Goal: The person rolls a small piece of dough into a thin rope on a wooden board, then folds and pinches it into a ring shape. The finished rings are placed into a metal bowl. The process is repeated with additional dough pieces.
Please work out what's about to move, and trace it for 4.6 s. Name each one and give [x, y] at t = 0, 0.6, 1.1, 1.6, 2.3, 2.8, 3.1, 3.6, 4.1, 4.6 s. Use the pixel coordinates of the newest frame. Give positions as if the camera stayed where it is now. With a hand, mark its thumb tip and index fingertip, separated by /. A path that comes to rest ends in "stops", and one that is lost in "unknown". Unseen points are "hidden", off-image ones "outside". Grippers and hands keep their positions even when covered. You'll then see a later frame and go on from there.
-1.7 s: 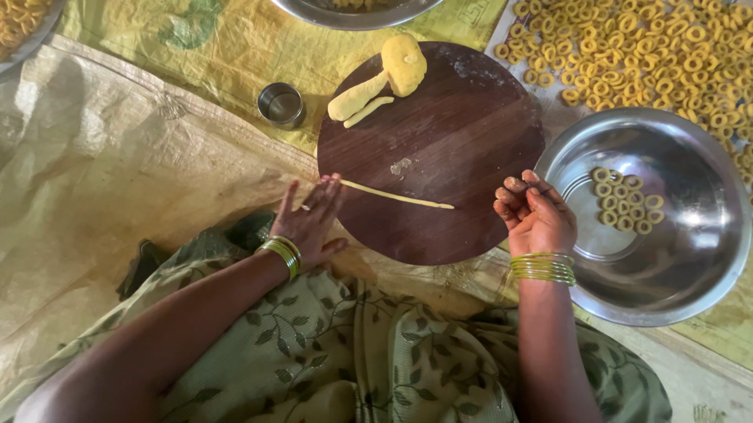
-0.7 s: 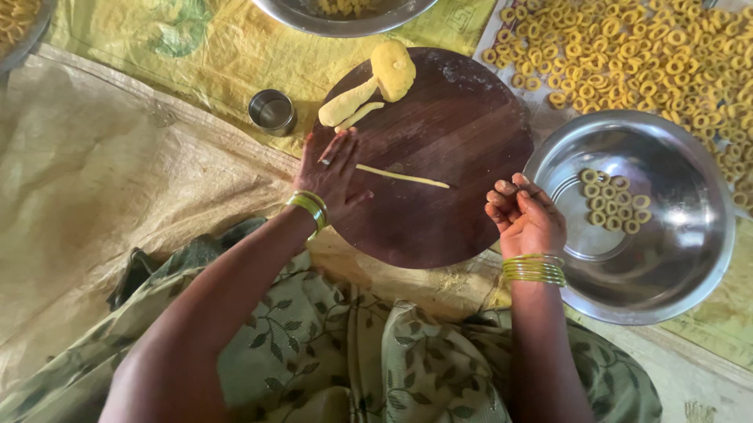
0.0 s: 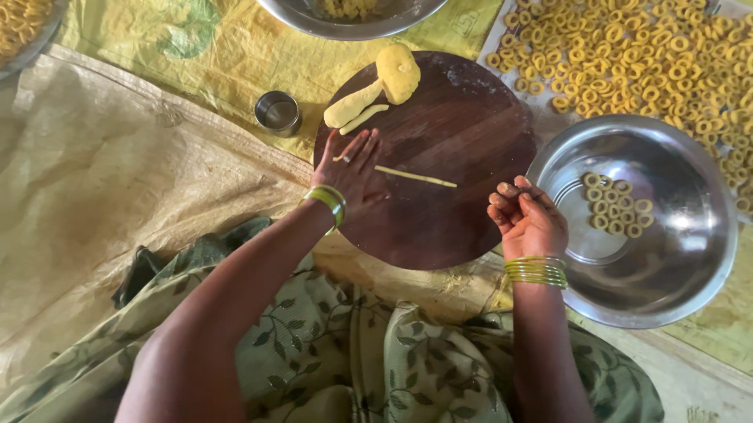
thin yellow dough rope: [394, 172] [397, 178] [392, 191] [395, 165] [390, 158] [387, 187] [394, 159] [388, 185] [390, 170] [393, 160]
left hand: [387, 196]/[380, 142] [388, 218]/[384, 165] [382, 254]/[383, 196] [409, 195]/[402, 140] [413, 190]/[405, 137] [413, 253]/[413, 196] [433, 193]/[424, 139] [422, 258]/[425, 202] [428, 232]/[433, 176] [453, 206]/[447, 149]

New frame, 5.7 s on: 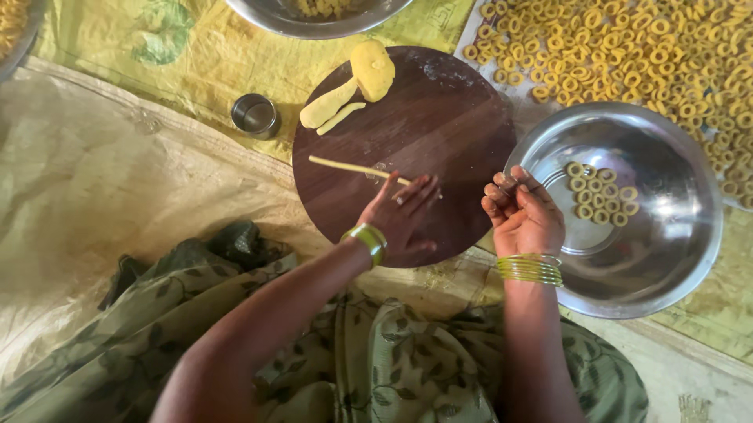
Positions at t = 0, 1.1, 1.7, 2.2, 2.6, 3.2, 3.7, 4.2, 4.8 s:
thin yellow dough rope: [375, 172] [387, 144] [383, 164] [384, 149] [382, 172] [382, 188] [387, 158] [386, 176] [388, 187]
left hand: [433, 245]/[436, 189] [433, 173]/[438, 118] [442, 232]/[430, 176] [453, 197]/[434, 143] [379, 201]/[373, 155] [380, 261]/[378, 212] [436, 193]/[428, 139] [438, 228]/[430, 173] [438, 253]/[424, 196]

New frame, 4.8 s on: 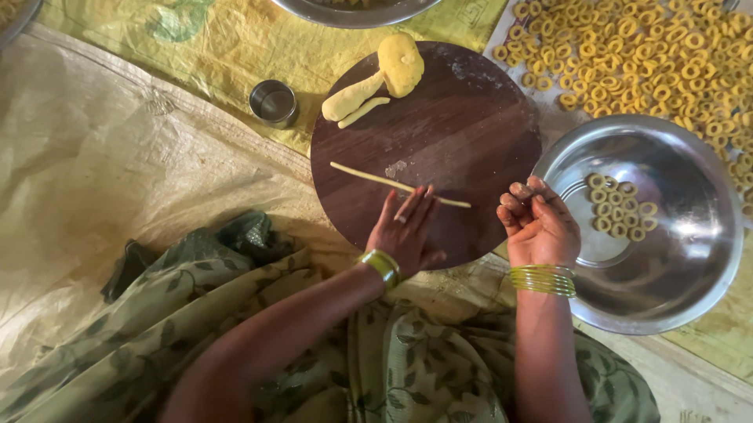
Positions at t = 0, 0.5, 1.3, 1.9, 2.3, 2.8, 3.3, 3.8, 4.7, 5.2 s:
thin yellow dough rope: [400, 186] [391, 203] [408, 173] [407, 178] [399, 178] [401, 166] [404, 164] [414, 167] [424, 171] [421, 185]
left hand: [446, 255]/[436, 197] [366, 212]/[362, 162] [343, 161]/[338, 154] [340, 169]/[352, 148] [344, 161]/[341, 158] [348, 178]/[347, 169] [346, 179]/[345, 176] [358, 195]/[357, 182] [369, 193]/[362, 193] [415, 216]/[400, 216]
right hand: [539, 200]/[536, 184] [504, 200]/[504, 186] [484, 194]/[484, 190] [490, 203]/[486, 184] [444, 244]/[434, 227] [436, 253]/[428, 243] [422, 255]/[416, 246] [416, 247]/[409, 238] [423, 237]/[416, 230] [420, 251]/[418, 215]

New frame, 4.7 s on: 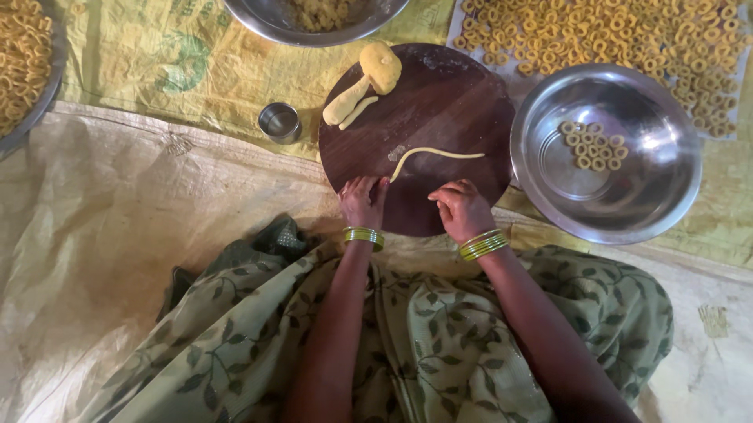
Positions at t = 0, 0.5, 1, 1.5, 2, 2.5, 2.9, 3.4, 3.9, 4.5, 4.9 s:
thin yellow dough rope: [428, 150] [430, 159] [426, 161] [417, 189] [402, 171] [418, 169] [417, 176] stops
left hand: [386, 178]/[379, 181] [430, 187]/[415, 193] [423, 188]/[417, 198] [412, 174]/[418, 174] [413, 181]/[408, 165] [422, 187]/[416, 165] [417, 186]/[407, 164] [419, 191]/[408, 171] [414, 186]/[403, 163] [419, 195]/[397, 160] [419, 193]/[395, 157]
right hand: [440, 202]/[433, 197] [442, 212]/[435, 180] [437, 208]/[439, 190] [445, 204]/[446, 192] [447, 199]/[449, 187] [437, 203]/[434, 196] stops

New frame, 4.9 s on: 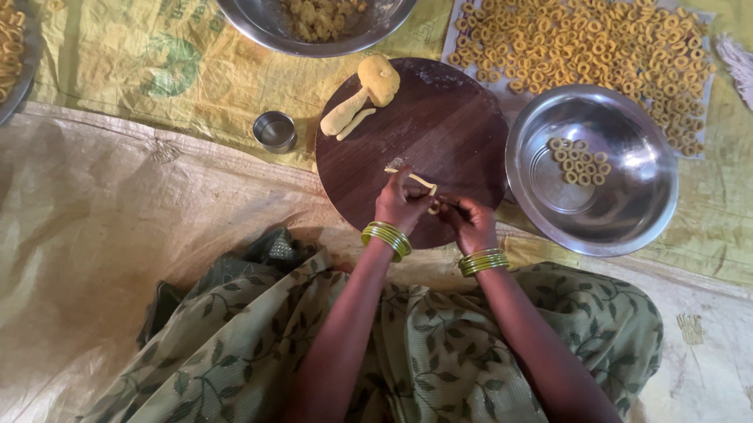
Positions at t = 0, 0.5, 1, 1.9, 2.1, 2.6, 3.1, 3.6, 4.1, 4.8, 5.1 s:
small yellow dough ring: hidden [420, 217] [420, 217] [420, 217] [432, 216] [450, 219] [447, 204] [438, 206] [446, 194] [468, 204] [475, 204]
left hand: [431, 199]/[406, 165] [418, 219]/[388, 152] [413, 214]/[377, 146] [405, 198]/[362, 159] [419, 199]/[376, 157] [425, 204]/[388, 159] [428, 211]/[394, 163] [419, 207]/[388, 162] [425, 182]/[406, 125] [433, 208]/[404, 141] [438, 210]/[403, 137]
right hand: [443, 208]/[439, 199] [440, 213]/[430, 193] [436, 205]/[427, 197] [437, 199]/[437, 182] [431, 212]/[432, 196] [446, 212]/[446, 199] [455, 214]/[439, 198] [470, 214]/[466, 195] [481, 222]/[480, 208] [462, 211]/[456, 193] [455, 210]/[451, 197]

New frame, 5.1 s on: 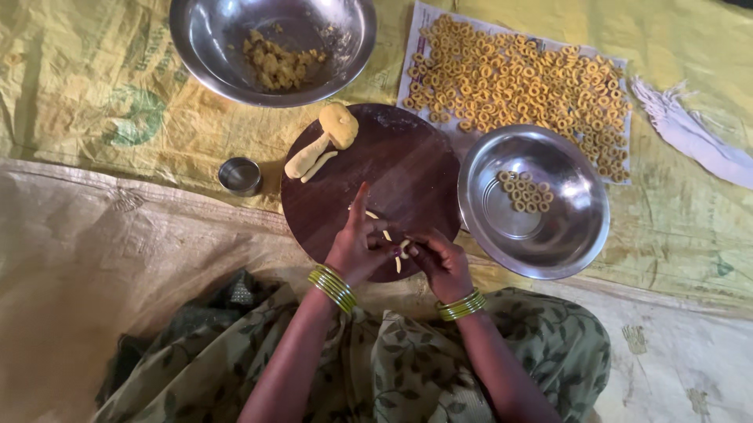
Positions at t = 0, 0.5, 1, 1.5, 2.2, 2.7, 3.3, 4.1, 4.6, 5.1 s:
small yellow dough ring: [406, 249] [407, 244] [403, 251] [406, 245] [407, 232] [406, 229] [411, 240] [407, 241] stops
left hand: [394, 251]/[358, 185] [393, 242]/[366, 190] [394, 242]/[363, 188] [391, 237]/[365, 184] [393, 233]/[368, 187] [395, 233]/[369, 186] [395, 239]/[370, 198] [400, 237]/[367, 183] [400, 239]/[354, 182] [397, 244]/[352, 187]
right hand: [411, 250]/[406, 238] [412, 247]/[410, 234] [419, 256]/[406, 238] [413, 249]/[407, 234] [431, 228]/[425, 218] [420, 239]/[412, 224] [416, 245]/[414, 228] stops

